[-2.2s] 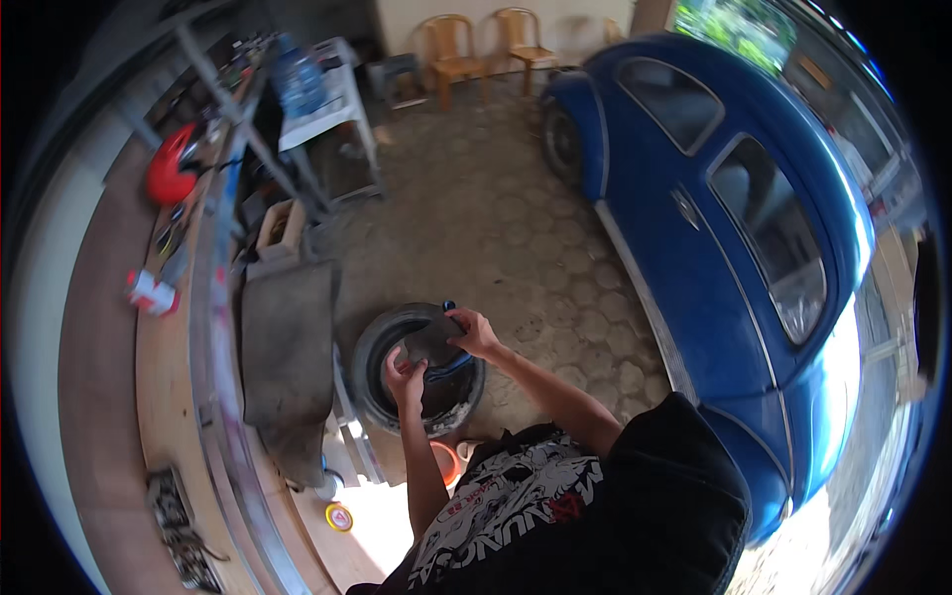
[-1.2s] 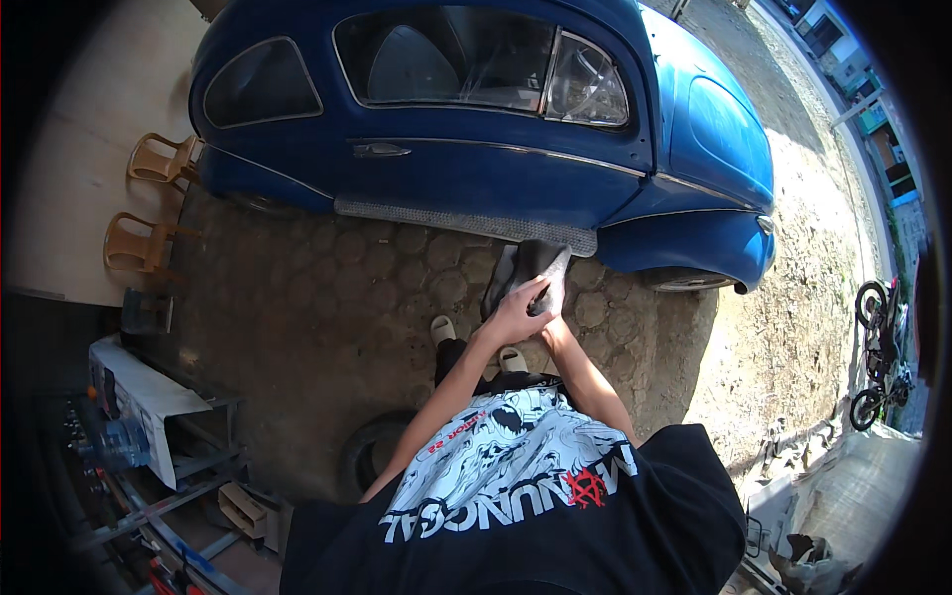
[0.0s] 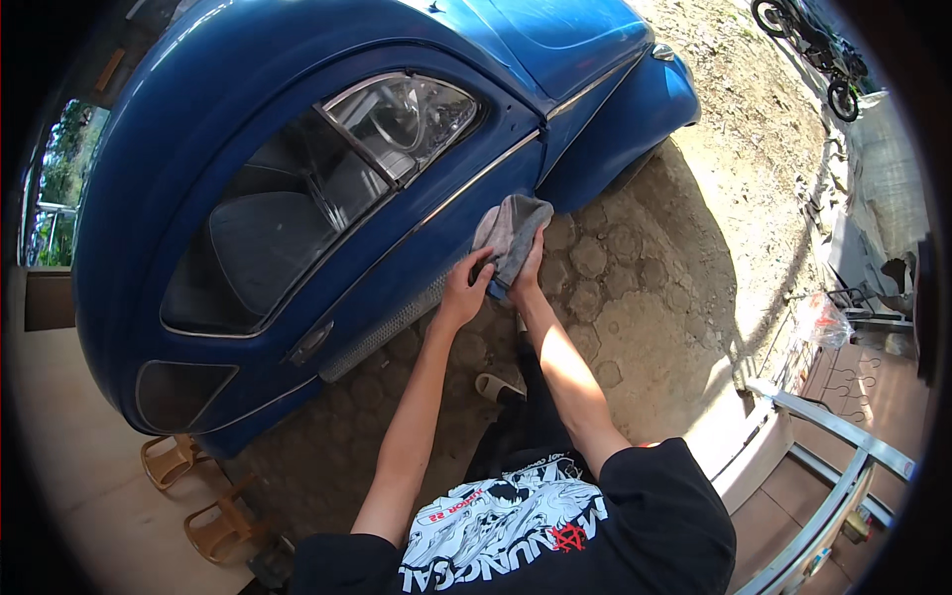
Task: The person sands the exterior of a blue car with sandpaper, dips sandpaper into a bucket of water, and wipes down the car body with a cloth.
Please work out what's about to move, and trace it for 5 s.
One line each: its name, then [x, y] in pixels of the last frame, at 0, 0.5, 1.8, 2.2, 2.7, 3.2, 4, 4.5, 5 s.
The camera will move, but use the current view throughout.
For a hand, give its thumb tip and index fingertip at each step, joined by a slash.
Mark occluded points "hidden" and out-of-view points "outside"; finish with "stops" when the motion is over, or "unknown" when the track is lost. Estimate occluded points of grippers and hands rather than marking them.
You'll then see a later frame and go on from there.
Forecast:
gray cloth with blue backing: [510, 238] [515, 138] [404, 225] [418, 215] [444, 201] [439, 201] [316, 321] [297, 345] [282, 350]
left hand: [487, 264]/[489, 249] [448, 193]/[458, 182] [355, 267]/[361, 260] [345, 282]/[357, 275] [343, 288]/[346, 270] [340, 316]/[338, 289] [286, 360]/[292, 338] [240, 365]/[250, 354] [180, 373]/[184, 374]
right hand: [542, 224]/[515, 210] [510, 127]/[531, 120] [398, 213]/[426, 197] [408, 211]/[435, 196] [436, 194]/[462, 184] [431, 195]/[461, 188] [309, 312]/[331, 296] [285, 338]/[306, 323] [273, 341]/[293, 325]

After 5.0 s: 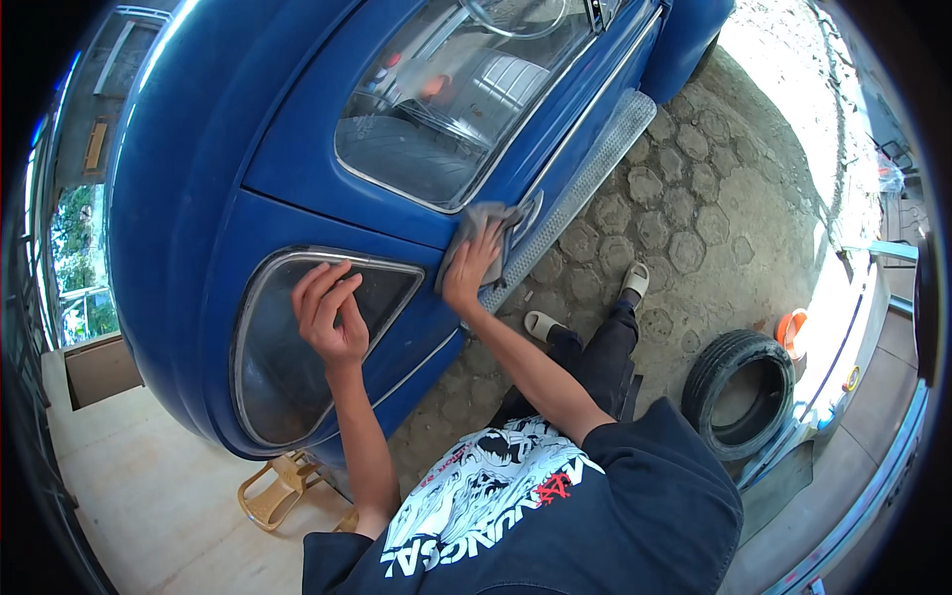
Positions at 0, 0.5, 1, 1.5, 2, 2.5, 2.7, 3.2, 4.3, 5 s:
gray cloth with blue backing: [478, 245] [494, 209] [533, 148] [552, 214] [679, 148] [703, 113] [702, 109] [640, 53] [630, 55] [646, 42]
left hand: [347, 281]/[359, 277] [369, 318]/[377, 312] [428, 307]/[437, 299] [511, 267]/[520, 257] [641, 171]/[644, 159] [696, 116]/[686, 102] [680, 99]/[675, 86] [645, 71]/[644, 62] [644, 71]/[619, 37] [638, 64]/[621, 36]
right hand: [464, 235]/[489, 209] [482, 210]/[508, 185] [514, 142]/[547, 125] [564, 189]/[570, 169] [705, 138]/[682, 120] [718, 100]/[692, 94] [710, 92]/[687, 86] [632, 63]/[635, 45] [618, 64]/[620, 40] [635, 50]/[636, 30]

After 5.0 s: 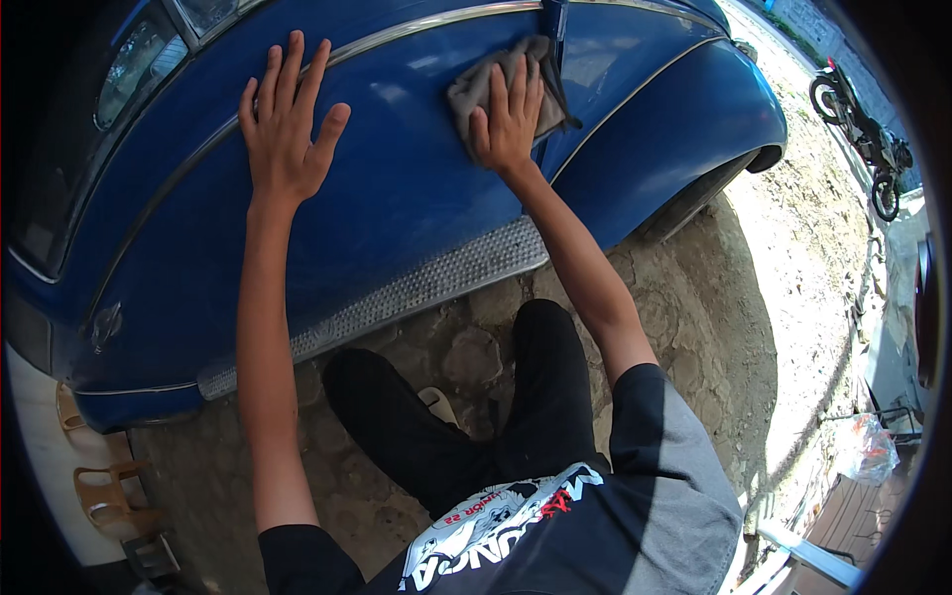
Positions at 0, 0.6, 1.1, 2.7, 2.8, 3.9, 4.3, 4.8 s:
gray cloth with blue backing: [510, 97] [511, 206] [516, 138] [414, 197] [400, 178] [218, 184] [325, 172] [248, 232]
left hand: [349, 110]/[329, 43] [353, 167]/[341, 123] [332, 243]/[323, 220] [282, 255]/[256, 233] [282, 258]/[257, 235] [217, 291]/[195, 281] [238, 335]/[218, 320] [215, 358]/[196, 350]
right hand: [473, 107]/[493, 65] [496, 200]/[521, 173] [486, 147]/[505, 112] [388, 226]/[362, 215] [381, 215]/[353, 203] [212, 220]/[171, 212] [311, 196]/[282, 175] [254, 262]/[219, 259]

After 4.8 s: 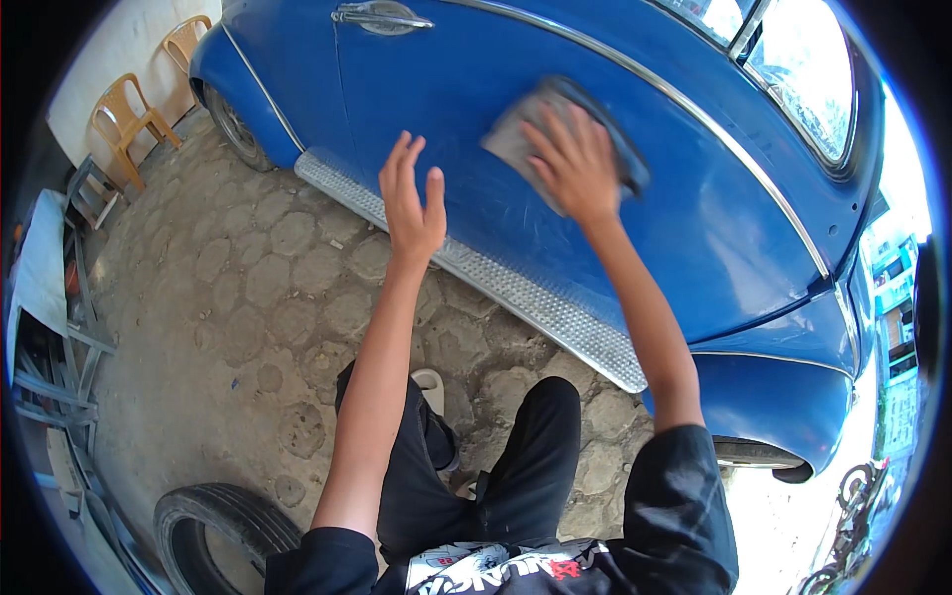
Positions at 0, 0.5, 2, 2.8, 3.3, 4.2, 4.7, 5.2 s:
gray cloth with blue backing: [565, 144] [491, 63] [664, 305] [643, 338] [652, 327] [700, 317] [659, 337] [746, 370]
left hand: [439, 166]/[425, 138] [427, 133]/[401, 125] [624, 259]/[643, 230] [655, 288]/[675, 271] [651, 285]/[673, 270] [633, 283]/[664, 266] [644, 274]/[658, 257] [799, 270]/[826, 260]
right hand: [534, 162]/[525, 125] [462, 85]/[442, 52] [664, 299]/[688, 313] [647, 327]/[669, 337] [672, 321]/[675, 342] [701, 298]/[729, 300] [669, 317]/[681, 334] [759, 374]/[770, 380]

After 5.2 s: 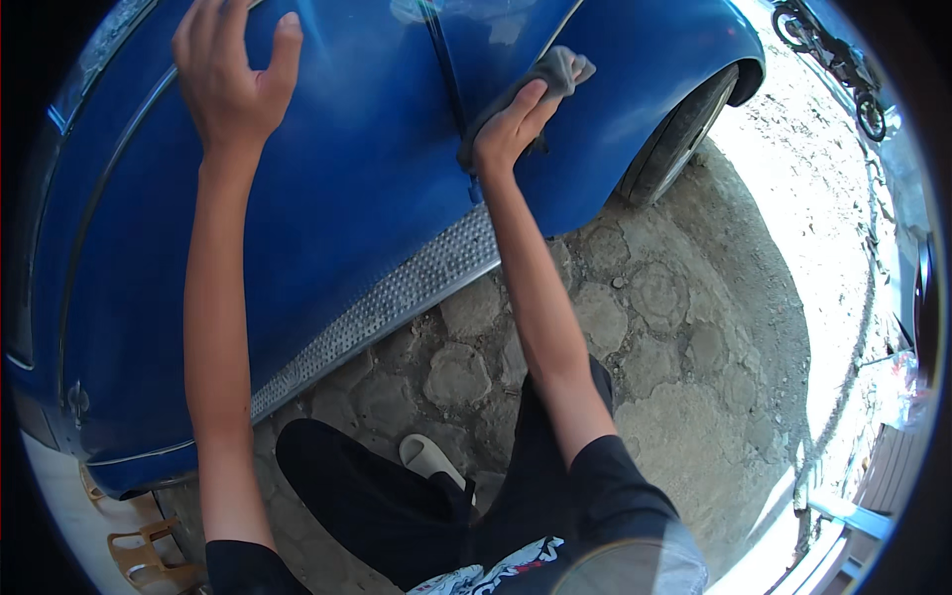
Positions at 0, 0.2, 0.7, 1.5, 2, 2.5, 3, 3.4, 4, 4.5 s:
gray cloth with blue backing: [524, 104] [478, 2] outside [499, 55] [505, 101] [485, 192] [475, 192] [480, 241] [391, 257] [303, 311]
left hand: [298, 10]/outside [292, 18]/outside [316, 26]/outside [336, 8]/outside [316, 12]/outside [310, 10]/outside [311, 17]/outside [345, 20]/outside [262, 397]/[260, 377] [233, 430]/[222, 405]
right hand: [535, 87]/[567, 67] outside outside [462, 57]/[482, 23] [478, 101]/[490, 69] [484, 189]/[484, 168] [483, 174]/[487, 150] [483, 220]/[487, 202] [404, 247]/[424, 225] [309, 314]/[310, 278]

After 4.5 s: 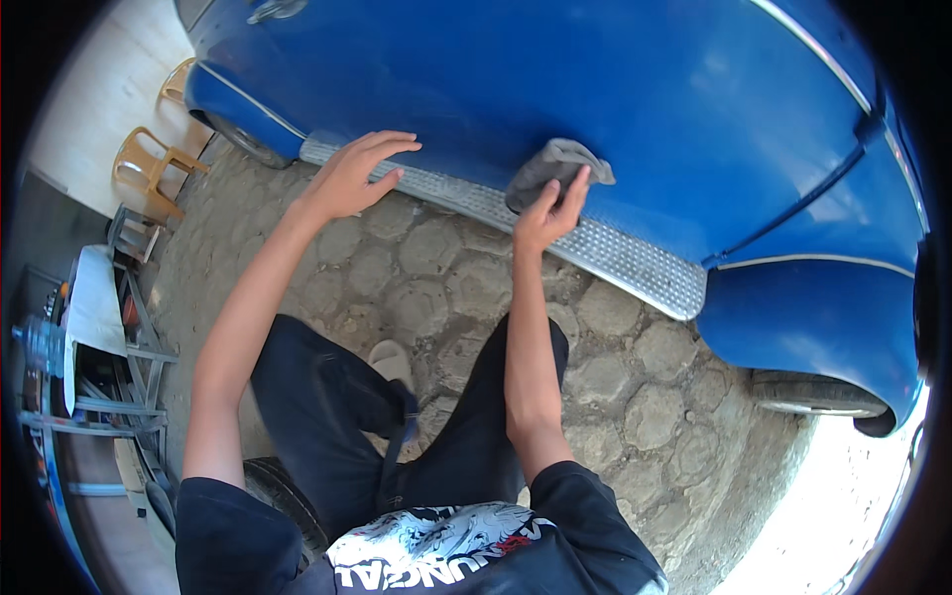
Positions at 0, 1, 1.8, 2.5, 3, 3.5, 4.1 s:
gray cloth with blue backing: [555, 174] outside [420, 92] [445, 91] [559, 81] [555, 161] [540, 188]
left hand: [399, 169]/[416, 145] [318, 82]/[320, 68] [333, 115]/[334, 107] [390, 167]/[397, 154] [431, 148]/[437, 124] [456, 144]/[461, 118] [469, 132]/[465, 104]
right hand: [557, 182]/[587, 166] [371, 6]/outside [413, 113]/[378, 103] [425, 119]/[401, 98] [525, 98]/[507, 68] [554, 151]/[522, 142] [554, 168]/[517, 167]

